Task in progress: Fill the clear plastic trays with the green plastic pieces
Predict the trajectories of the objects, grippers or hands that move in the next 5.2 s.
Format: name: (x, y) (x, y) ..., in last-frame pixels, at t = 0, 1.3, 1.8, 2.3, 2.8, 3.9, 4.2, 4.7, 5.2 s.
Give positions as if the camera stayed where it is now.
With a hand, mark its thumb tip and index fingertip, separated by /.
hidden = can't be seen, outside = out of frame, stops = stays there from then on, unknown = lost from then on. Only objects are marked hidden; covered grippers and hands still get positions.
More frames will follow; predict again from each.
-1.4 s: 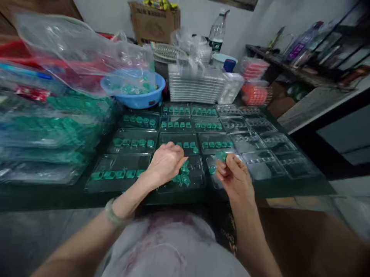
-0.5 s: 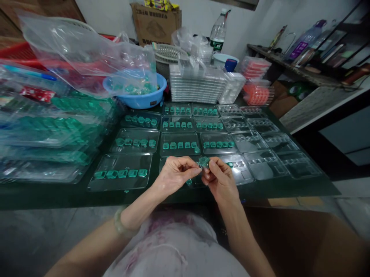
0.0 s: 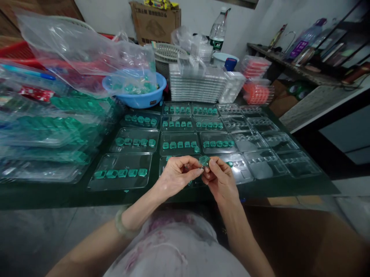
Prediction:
translucent green plastic piece: (204, 161) (197, 172) (199, 173) (200, 176) (204, 173) (194, 164) (194, 166) (199, 169) (202, 171)
left hand: (204, 171)/(203, 169) (200, 165)/(197, 171) (198, 164)/(197, 171) (202, 168)/(198, 174) (201, 166)/(198, 175) (190, 157)/(185, 166) (192, 160)/(186, 168) (197, 161)/(189, 169) (201, 163)/(194, 173)
right hand: (211, 161)/(210, 166) (204, 169)/(200, 176) (204, 174)/(207, 178) (207, 173)/(209, 165) (209, 170)/(212, 168) (197, 175)/(195, 177) (201, 178)/(193, 175) (207, 178)/(201, 173) (205, 181)/(202, 167)

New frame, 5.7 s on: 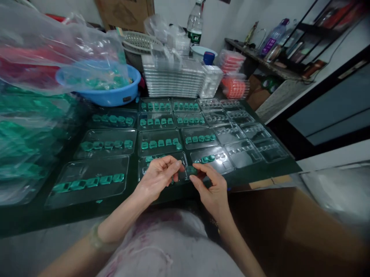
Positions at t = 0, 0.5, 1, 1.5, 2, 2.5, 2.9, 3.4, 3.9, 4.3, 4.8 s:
translucent green plastic piece: (190, 171) (222, 156) (218, 156) stops
left hand: (183, 162)/(184, 170) (176, 163)/(175, 167) (174, 164)/(173, 168) (140, 152)/(142, 153) (145, 174)/(151, 171) (145, 179)/(158, 167) (151, 181)/(161, 172) (155, 178)/(165, 176) unknown
right hand: (196, 177)/(194, 166) (221, 158)/(222, 153) (221, 158)/(217, 153) (222, 157)/(223, 150) (167, 180)/(161, 174) (155, 182)/(154, 176) (164, 173)/(160, 172) (172, 169)/(168, 169) (178, 166)/(180, 148) (164, 178)/(164, 173) (166, 178)/(168, 173)

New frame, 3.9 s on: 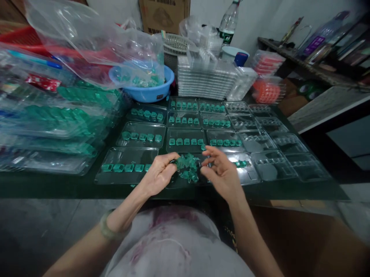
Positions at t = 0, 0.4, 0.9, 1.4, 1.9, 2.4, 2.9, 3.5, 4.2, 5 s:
translucent green plastic piece: hidden (192, 167) (193, 169) (193, 170) (196, 173) (215, 168) (205, 169) (199, 170) (201, 174) (200, 174)
right hand: (207, 166)/(210, 148) (194, 174)/(193, 169) (195, 175)/(196, 170) (196, 176)/(199, 174) (200, 176)/(204, 174) (220, 169)/(220, 168) (208, 172)/(209, 166) (204, 176)/(203, 172) (204, 177)/(207, 179) (202, 182)/(203, 174)

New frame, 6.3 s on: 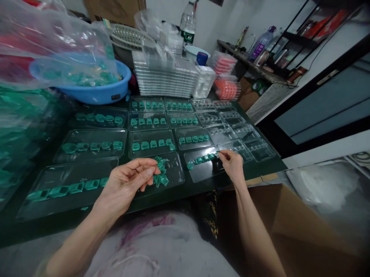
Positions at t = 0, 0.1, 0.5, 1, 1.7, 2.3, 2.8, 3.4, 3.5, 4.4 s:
translucent green plastic piece: hidden hidden hidden hidden hidden hidden hidden (101, 167) (96, 160) (221, 161)
left hand: (155, 169)/(157, 164) (155, 170)/(156, 165) (157, 172)/(159, 167) (150, 170)/(152, 165) (137, 173)/(137, 169) (139, 180)/(140, 183) (140, 180)/(141, 183) (110, 164)/(111, 168) (100, 160)/(104, 162) (180, 170)/(179, 168)
right hand: (220, 153)/(219, 152) (219, 153)/(219, 153) (216, 153)/(218, 155) (220, 154)/(217, 149) (215, 159)/(213, 158) (219, 159)/(221, 149) (139, 188)/(146, 181) (143, 182)/(145, 185) (143, 182)/(144, 183) (216, 163)/(215, 158)

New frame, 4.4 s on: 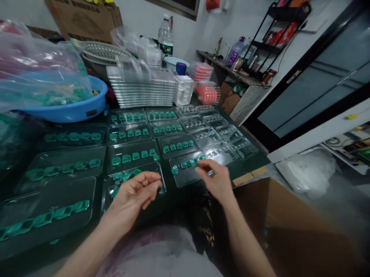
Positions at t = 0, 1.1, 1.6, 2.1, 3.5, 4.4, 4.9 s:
translucent green plastic piece: (201, 166) hidden (211, 156) stops
translucent green plastic piece: hidden hidden (123, 191) (128, 190) (141, 186) (188, 152) (155, 183)
left hand: (160, 182)/(161, 179) (117, 204)/(124, 192) (112, 193)/(115, 197) (123, 196)/(129, 199) (131, 197)/(134, 191) (113, 216)/(111, 213) (145, 188)/(151, 172)
right hand: (199, 168)/(198, 164) (198, 165)/(200, 156) (125, 200)/(124, 188) (132, 194)/(134, 192) (139, 188)/(137, 183) (180, 157)/(182, 153) (153, 180)/(160, 182)

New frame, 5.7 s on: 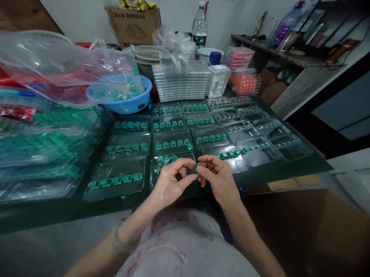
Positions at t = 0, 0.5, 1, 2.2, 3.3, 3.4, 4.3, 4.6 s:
translucent green plastic piece: (197, 168) (210, 168) (277, 140) (252, 145) stops
translucent green plastic piece: hidden hidden (191, 160) hidden (199, 169) (200, 168) (195, 167) (196, 171)
left hand: (196, 174)/(197, 165) (203, 166)/(201, 163) (195, 163)/(195, 154) unknown
right hand: (199, 167)/(200, 161) (205, 174)/(204, 166) (275, 141)/(273, 140) (252, 146)/(249, 146) (199, 173)/(194, 167) (198, 172)/(195, 170) (199, 168)/(196, 170) (201, 174)/(197, 174)

